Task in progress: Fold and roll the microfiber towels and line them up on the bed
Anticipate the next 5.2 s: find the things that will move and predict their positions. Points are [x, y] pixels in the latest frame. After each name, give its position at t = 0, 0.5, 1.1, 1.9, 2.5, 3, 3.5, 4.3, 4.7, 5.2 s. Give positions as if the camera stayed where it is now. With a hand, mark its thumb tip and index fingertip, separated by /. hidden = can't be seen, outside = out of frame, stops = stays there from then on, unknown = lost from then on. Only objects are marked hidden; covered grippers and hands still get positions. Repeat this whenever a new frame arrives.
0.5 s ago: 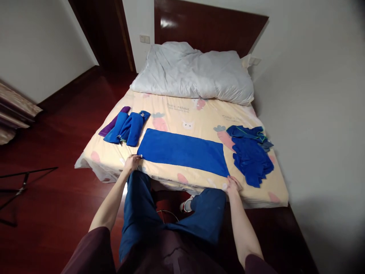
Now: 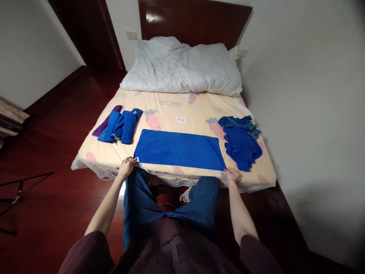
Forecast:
left hand: [136, 164]/[138, 161] [168, 150]/[167, 143] [166, 150]/[163, 142] [150, 145]/[144, 139] [149, 145]/[143, 139] [149, 145]/[144, 139] [149, 146]/[145, 138] [171, 149]/[168, 142] [198, 151]/[198, 146] [165, 138]/[163, 132]
right hand: [225, 165]/[228, 167] [184, 148]/[186, 141] [183, 152]/[184, 145] [213, 150]/[218, 146] [191, 144]/[194, 139] [185, 142]/[186, 136] [210, 139]/[212, 135] [214, 141]/[216, 135] stops

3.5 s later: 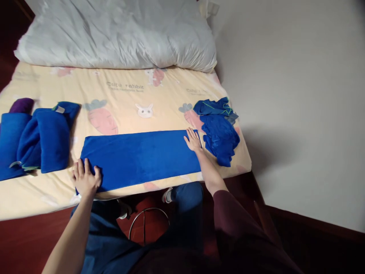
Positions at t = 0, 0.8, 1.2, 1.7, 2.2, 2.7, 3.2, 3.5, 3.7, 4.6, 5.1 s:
left hand: [97, 168]/[86, 158] [134, 164]/[129, 154] [172, 156]/[172, 148] [123, 147]/[119, 138] [99, 146]/[91, 138] [95, 144]/[86, 136] [83, 185]/[80, 172] [82, 185]/[79, 171] [82, 186]/[76, 173] [116, 238]/[120, 227] [155, 229]/[152, 214]
right hand: [185, 136]/[186, 129] [189, 137]/[191, 129] [189, 137]/[190, 129] [189, 137]/[190, 129] [189, 137]/[190, 129] [188, 136]/[190, 129] [196, 163]/[197, 153] [197, 162]/[197, 152] [195, 164]/[198, 155] [181, 230]/[175, 228] [184, 227]/[178, 226]

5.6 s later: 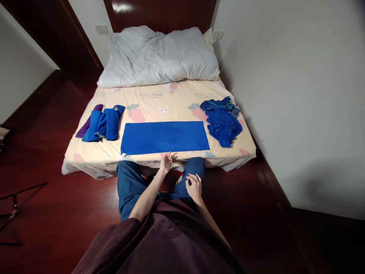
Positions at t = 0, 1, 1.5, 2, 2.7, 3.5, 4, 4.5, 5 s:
blue microfiber towel: [165, 137] [165, 137] [165, 137] [163, 136] [166, 133] [144, 118] [140, 109] [152, 137] [159, 140]
left hand: [168, 155]/[170, 152] [164, 148]/[167, 144] [165, 147]/[169, 143] [166, 147]/[169, 143] [164, 148]/[167, 144] [116, 119]/[114, 126] [97, 76]/[94, 83] [113, 129]/[108, 126] [132, 114]/[129, 117]
right hand: [188, 179]/[185, 179] [181, 160]/[179, 161] [165, 122]/[165, 119] [163, 122]/[164, 122] [165, 117]/[164, 115] [167, 89]/[170, 92] [175, 81]/[181, 79] [189, 123]/[194, 117] [185, 115]/[190, 113]

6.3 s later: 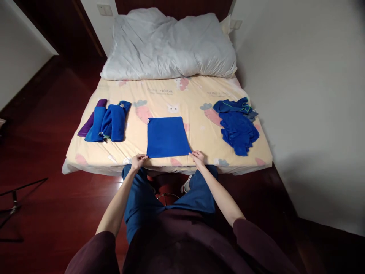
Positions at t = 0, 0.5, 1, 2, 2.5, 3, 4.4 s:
left hand: [148, 156]/[147, 157] [149, 161]/[148, 162] [150, 136]/[148, 139] [151, 120]/[152, 120] [151, 122]/[149, 121] [161, 119]/[160, 114] [146, 164]/[145, 155]

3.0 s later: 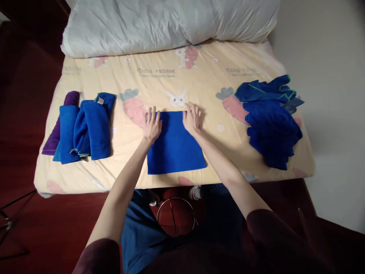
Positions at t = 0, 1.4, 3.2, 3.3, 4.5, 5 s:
blue microfiber towel: [175, 142] [175, 142] [175, 142] [175, 142] [173, 151] [173, 150]
left hand: [160, 121]/[158, 112] [145, 191]/[142, 177] [146, 177]/[148, 177] [143, 177]/[146, 178] [144, 186]/[150, 183] [145, 185]/[153, 177]
right hand: [184, 114]/[184, 107] [207, 172]/[211, 160] [201, 173]/[201, 173] [201, 174]/[203, 177] [205, 183]/[200, 180] [204, 181]/[197, 171]

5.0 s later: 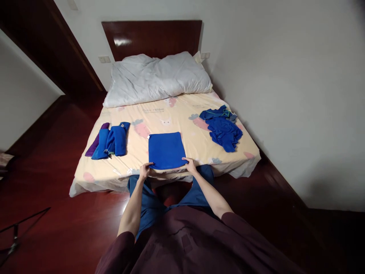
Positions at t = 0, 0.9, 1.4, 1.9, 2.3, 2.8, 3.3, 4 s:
right hand: [187, 164]/[181, 158] [185, 159]/[186, 162] [186, 159]/[186, 161] [184, 159]/[185, 159] [186, 158]/[187, 153] [184, 165]/[181, 160] [184, 162]/[180, 159] [189, 165]/[184, 162]

